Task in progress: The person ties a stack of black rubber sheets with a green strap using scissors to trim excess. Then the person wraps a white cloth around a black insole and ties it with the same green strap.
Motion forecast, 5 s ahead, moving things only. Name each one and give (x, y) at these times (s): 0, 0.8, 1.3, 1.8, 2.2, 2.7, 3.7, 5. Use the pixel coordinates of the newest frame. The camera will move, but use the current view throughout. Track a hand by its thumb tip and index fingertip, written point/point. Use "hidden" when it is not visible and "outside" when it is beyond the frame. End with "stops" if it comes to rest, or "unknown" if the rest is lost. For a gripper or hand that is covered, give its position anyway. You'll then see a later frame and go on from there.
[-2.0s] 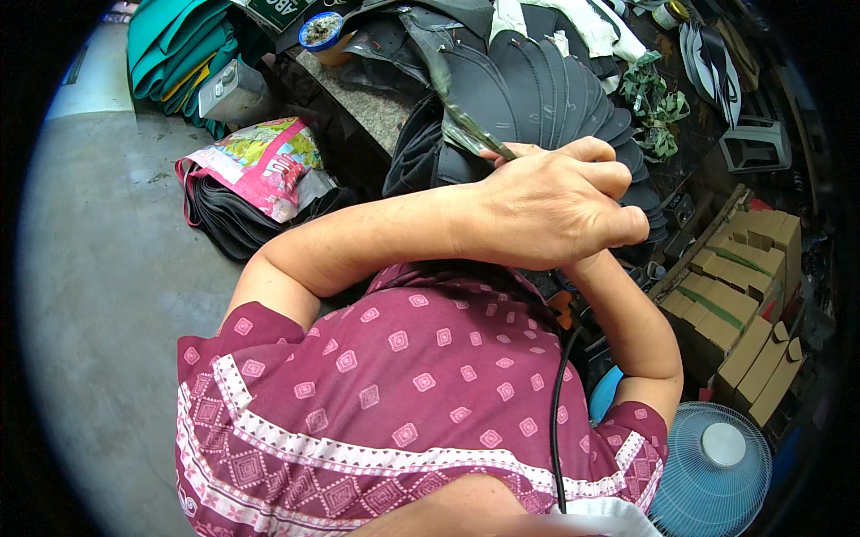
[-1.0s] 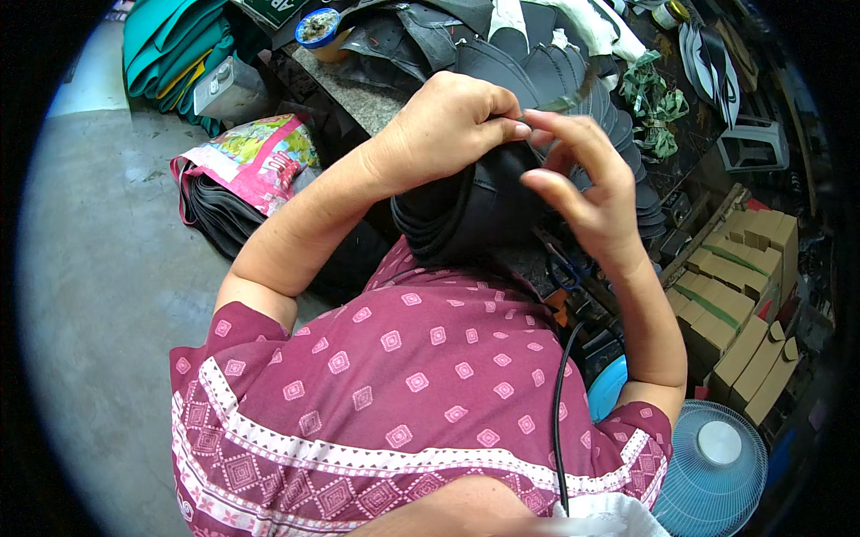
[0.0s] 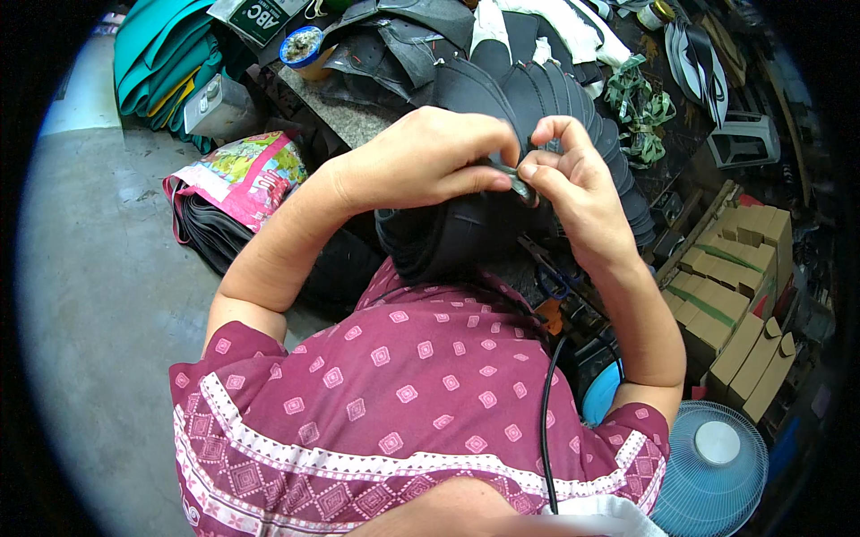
bundle of black rubber sheets: (504, 154) (495, 161) (497, 174) (501, 155) (501, 155) (501, 155) (501, 155) (535, 183)
green tying strap: (519, 181) (508, 154) (498, 188) (505, 194) (474, 145) (499, 138) (497, 171) (505, 203)
left hand: (505, 180)/(503, 160) (492, 119)/(485, 104) (444, 175)/(440, 160) (500, 250)/(523, 221) (482, 164)/(486, 189) (482, 175)/(469, 166) (493, 167)/(494, 176) (465, 199)/(446, 208)
right hand: (511, 174)/(530, 136) (573, 200)/(565, 191) (567, 242)/(570, 235) (510, 244)/(538, 237) (496, 180)/(488, 119) (504, 168)/(493, 149) (499, 182)/(507, 174) (529, 273)/(549, 213)

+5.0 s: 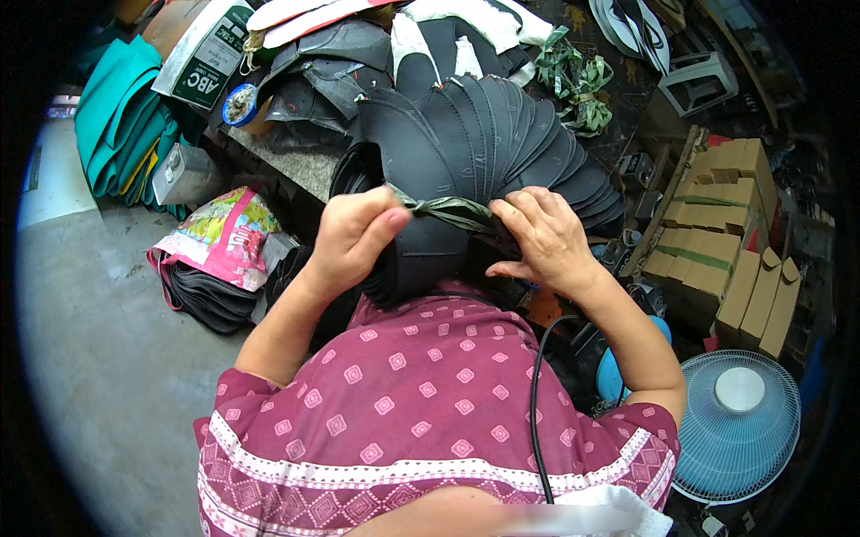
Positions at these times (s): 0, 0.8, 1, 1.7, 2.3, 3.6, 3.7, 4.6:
bundle of black rubber sheets: (464, 181) (361, 121) (274, 100) (623, 78) (608, 108) (599, 122) (598, 117) (594, 43)
green tying strap: (443, 208) (254, 131) (174, 82) (542, 71) (638, 116) (646, 142) stops
tangled pile of green straps: (574, 81) (542, 95) (534, 99) (475, 112) (475, 112) (433, 143) (421, 152) (407, 144)
black insole piece with cloth strip: (417, 74) (417, 74) (417, 74) (417, 74) (417, 74) (417, 74) (417, 74) (386, 60)
left hand: (404, 214)/(392, 227) (30, 267)/(87, 281) unknown
right hand: (496, 268)/(498, 205) (625, 112)/(630, 85) (532, 132)/(539, 93) (756, 213)/(715, 160) (672, 121)/(668, 110) (634, 148)/(664, 114) (636, 147)/(667, 114) outside

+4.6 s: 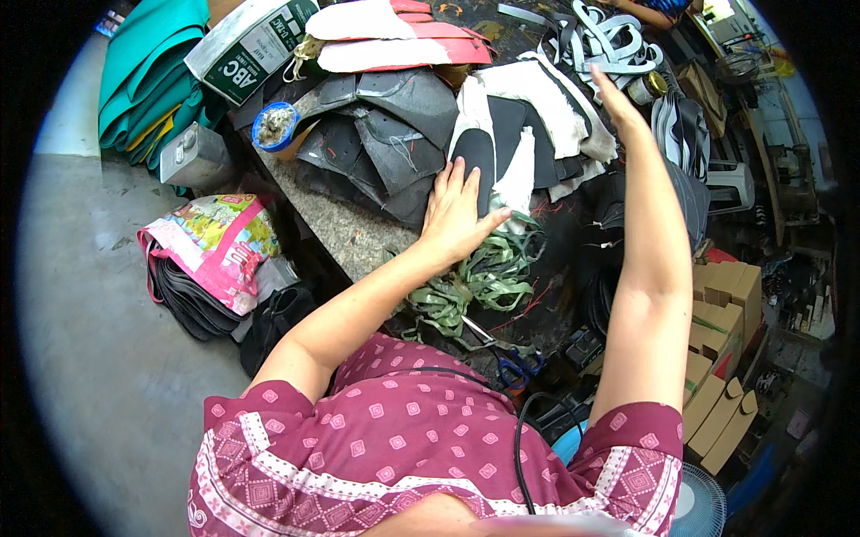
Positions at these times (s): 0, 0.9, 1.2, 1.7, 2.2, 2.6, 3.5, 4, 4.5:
stack of white cloths and black pieces: (521, 134) (517, 146) (519, 142) (522, 150) (529, 157) (542, 164) (481, 264) (485, 280) (478, 280)
black insole piece with cloth strip: (474, 161) (488, 163) (492, 159) (498, 158) (509, 163) (512, 157) (458, 237) (480, 255) (498, 272)
left hand: (498, 214)/(471, 166) (495, 184)/(464, 147) (499, 177)/(469, 143) (505, 171)/(477, 141) (521, 153)/(490, 139) (527, 140)/(505, 128) (481, 232)/(442, 192) (481, 236)/(457, 183) (464, 225)/(464, 192)
right hand: (587, 63)/(591, 73) (544, 114)/(561, 120) (542, 117)/(563, 118) (543, 139)/(567, 126) (546, 137)/(564, 125) (568, 149)/(589, 122) (533, 262)/(541, 242) (524, 267)/(528, 250) (498, 280)/(527, 252)

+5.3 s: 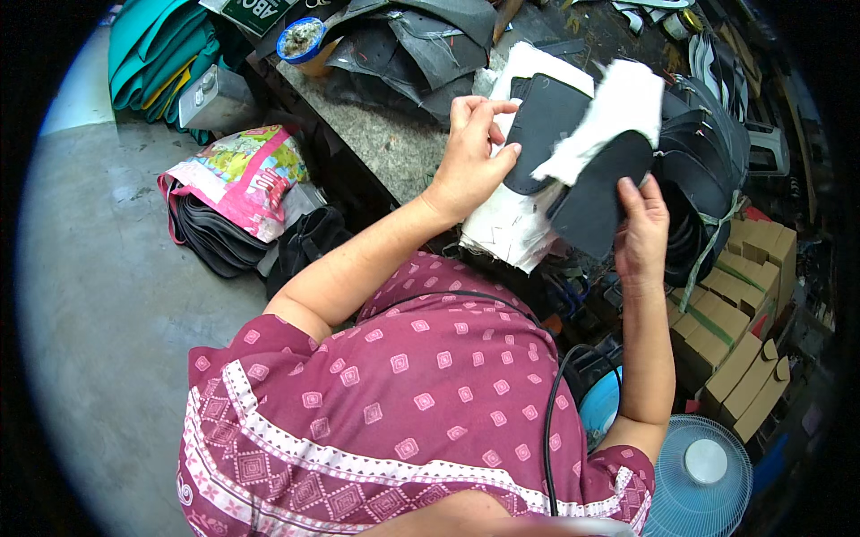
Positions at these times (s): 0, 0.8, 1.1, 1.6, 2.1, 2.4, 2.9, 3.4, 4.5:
stack of white cloths and black pieces: (521, 168) (533, 152) (526, 153) (528, 151) (522, 148) (516, 149) (493, 141) (507, 149) (582, 182)
black insole piece with cloth strip: (601, 195) (535, 155) (526, 149) (509, 119) (498, 117) (489, 120) (456, 125) (477, 127) (619, 198)
left hand: (511, 146)/(515, 111) (506, 129)/(499, 109) (522, 133)/(487, 90) (510, 102)/(500, 105) (499, 98)/(497, 106) (489, 101)/(492, 108) (450, 107)/(479, 114) (478, 112)/(479, 107) (596, 216)/(571, 122)
right hand: (620, 179)/(616, 161) (547, 161)/(581, 138) (563, 155)/(572, 136) (578, 134)/(589, 127) (551, 144)/(587, 124) (542, 140)/(567, 119) (502, 158)/(556, 101) (531, 155)/(579, 113) (632, 179)/(590, 158)

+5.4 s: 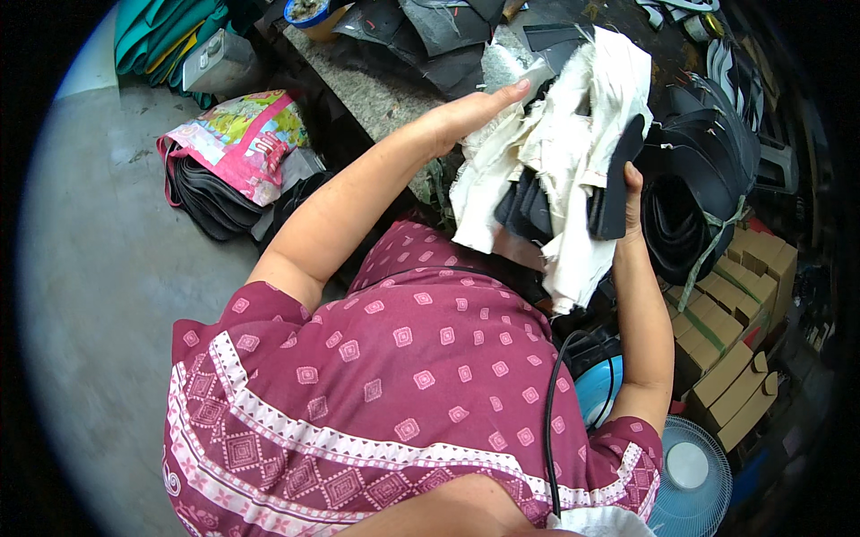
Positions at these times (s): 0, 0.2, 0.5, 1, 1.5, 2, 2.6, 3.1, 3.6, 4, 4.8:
stack of white cloths and black pieces: (558, 161) (544, 176) (521, 185) (496, 198) (482, 206) (510, 192) (480, 192) (488, 191) (492, 190) (498, 186) (481, 197)
black insole piece with cloth strip: (618, 181) (579, 189) (534, 194) (473, 218) (482, 237) (490, 243) (454, 233) (471, 224) (512, 237) (511, 243) (503, 248)
left hand: (528, 89)/(517, 111) (524, 110)/(530, 108) (469, 124)/(502, 129) (463, 130)/(498, 149) (464, 123)/(519, 131) (456, 136)/(507, 141) (462, 130)/(502, 145) (468, 126)/(507, 142) (448, 128)/(500, 138) (451, 130)/(497, 142) (465, 127)/(510, 138)
right hand: (625, 160)/(602, 153) (600, 178)/(570, 162) (551, 183)/(561, 152) (580, 194)/(599, 143) (498, 207)/(533, 170) (619, 136)/(601, 90) (613, 156)/(622, 88) (496, 239)/(547, 207) (552, 215)/(567, 226) (542, 218)/(573, 229) (535, 214)/(568, 223)

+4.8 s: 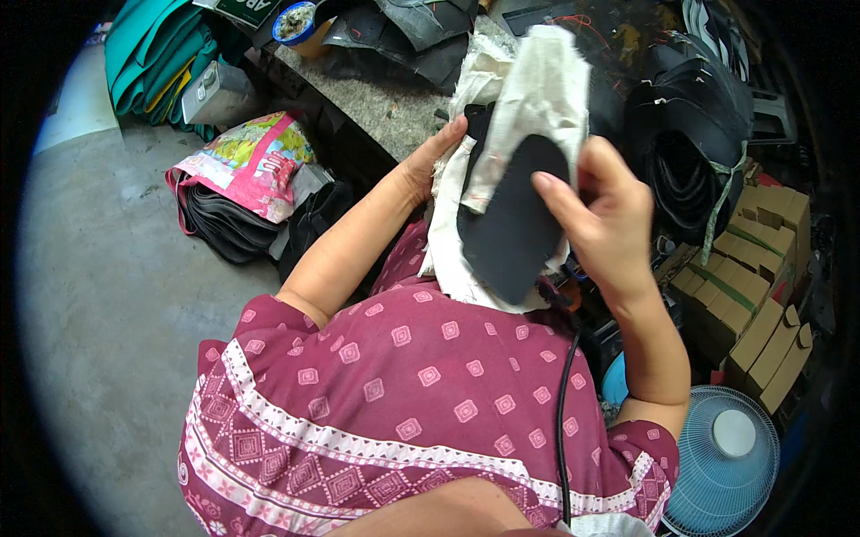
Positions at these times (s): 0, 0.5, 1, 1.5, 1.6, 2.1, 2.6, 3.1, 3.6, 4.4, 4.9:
tangled pile of green straps: (591, 209) (591, 209) (591, 209) (591, 209) (591, 209) (591, 209) (591, 209) (577, 64) (618, 26) (573, 52) (573, 52)
stack of white cloths and black pieces: (490, 181) (487, 180) (502, 177) (507, 182) (500, 178) (490, 170) (430, 145) (364, 162) (362, 169) (451, 167) (517, 188)
black insole piece with cloth strip: (519, 219) (529, 218) (500, 203) (499, 198) (484, 187) (462, 175) (348, 140) (275, 180) (285, 187) (394, 139) (524, 187)
blue-handled scissors: (586, 252) (586, 252) (586, 252) (586, 252) (586, 252) (586, 252) (586, 252) (586, 252) (586, 252) (561, 229) hidden
left hand: (463, 112)/(510, 121) (464, 111)/(514, 125) (470, 114)/(516, 131) (478, 162)/(499, 151) (470, 154)/(499, 149) (453, 133)/(490, 136) (348, 97)/(399, 86) (268, 171)/(300, 155) (272, 182)/(301, 165) (390, 111)/(424, 111) (520, 155)/(524, 140)
right hand: (545, 179)/(578, 183) (537, 174)/(573, 182) (527, 181)/(566, 173) (520, 168)/(554, 122) (533, 163)/(558, 119) (498, 191)/(549, 115) (567, 154)/(585, 90) (624, 79)/(627, 55) (664, 17)/(682, 6) (565, 235)/(579, 203) (552, 172)/(570, 150)

